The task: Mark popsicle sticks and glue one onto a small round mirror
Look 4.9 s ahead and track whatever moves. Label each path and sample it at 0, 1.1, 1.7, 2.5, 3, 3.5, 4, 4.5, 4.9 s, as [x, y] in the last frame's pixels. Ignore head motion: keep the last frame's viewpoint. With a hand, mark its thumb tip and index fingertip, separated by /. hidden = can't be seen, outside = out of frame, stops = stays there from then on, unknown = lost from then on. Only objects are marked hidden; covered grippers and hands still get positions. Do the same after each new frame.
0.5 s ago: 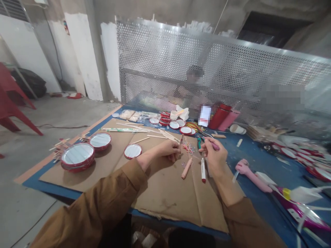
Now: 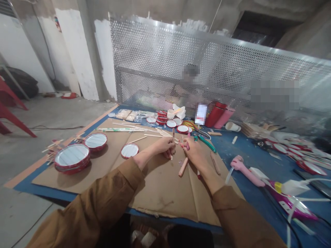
pink-purple marker pen: [187, 143] [204, 137] [189, 123] [177, 123] [192, 132] [184, 139] [185, 141] [182, 141] [179, 137]
right hand: [183, 146]/[182, 142] [196, 137]/[196, 134] [186, 128]/[183, 124] [179, 127]/[175, 126] [193, 136]/[186, 135] [186, 140]/[181, 140] [185, 142]/[179, 143] [181, 142]/[176, 142] [177, 143]/[175, 140]

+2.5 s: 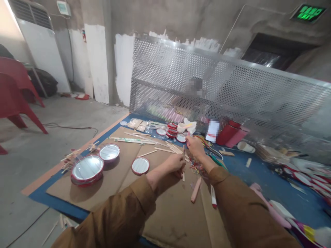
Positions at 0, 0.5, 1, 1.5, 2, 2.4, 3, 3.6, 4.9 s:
pink-purple marker pen: [188, 138] [204, 151] [195, 157] [197, 159] [194, 159] [190, 154] [192, 148] [196, 158] [205, 162]
right hand: [190, 143]/[185, 141] [206, 155]/[198, 153] [198, 158]/[191, 157] [197, 161]/[190, 160] [193, 160]/[187, 160] [188, 161]/[186, 158] [187, 151]/[186, 146] [198, 167]/[196, 161] [203, 166]/[200, 162]

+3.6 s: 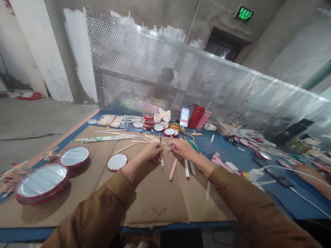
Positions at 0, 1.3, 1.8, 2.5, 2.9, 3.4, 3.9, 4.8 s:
pink-purple marker pen: [172, 143] [179, 145] [174, 148] [179, 146] [181, 152] [189, 146] [194, 148] [171, 148]
peach utility knife: [173, 169] [173, 169] [173, 169] [175, 157] [180, 165] [185, 156] [189, 155] [197, 165]
right hand: [175, 151]/[172, 146] [178, 149]/[175, 145] [179, 157]/[176, 156] [182, 158]/[178, 156] [189, 164]/[185, 165] [191, 157]/[187, 158] [195, 158]/[191, 158] [164, 151]/[164, 151]

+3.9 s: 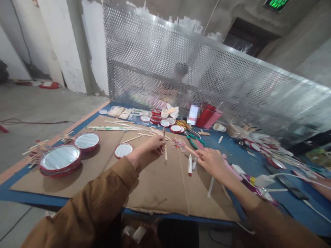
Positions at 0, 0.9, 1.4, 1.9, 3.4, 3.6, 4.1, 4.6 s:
pink-purple marker pen: [200, 146] [176, 143] [180, 145] [186, 145] [182, 145] [186, 144] [183, 145] [183, 145]
peach utility knife: [193, 153] [202, 163] stops
left hand: [165, 144]/[164, 147] [165, 149]/[163, 152] [166, 151]/[164, 152] [166, 151]/[164, 151] [170, 151]/[164, 151] stops
right hand: [199, 157]/[195, 156] [169, 145]/[169, 145] [176, 137]/[171, 133] [179, 135]/[176, 141] [174, 136]/[173, 142] [177, 134]/[176, 140] [174, 137]/[173, 140] unknown

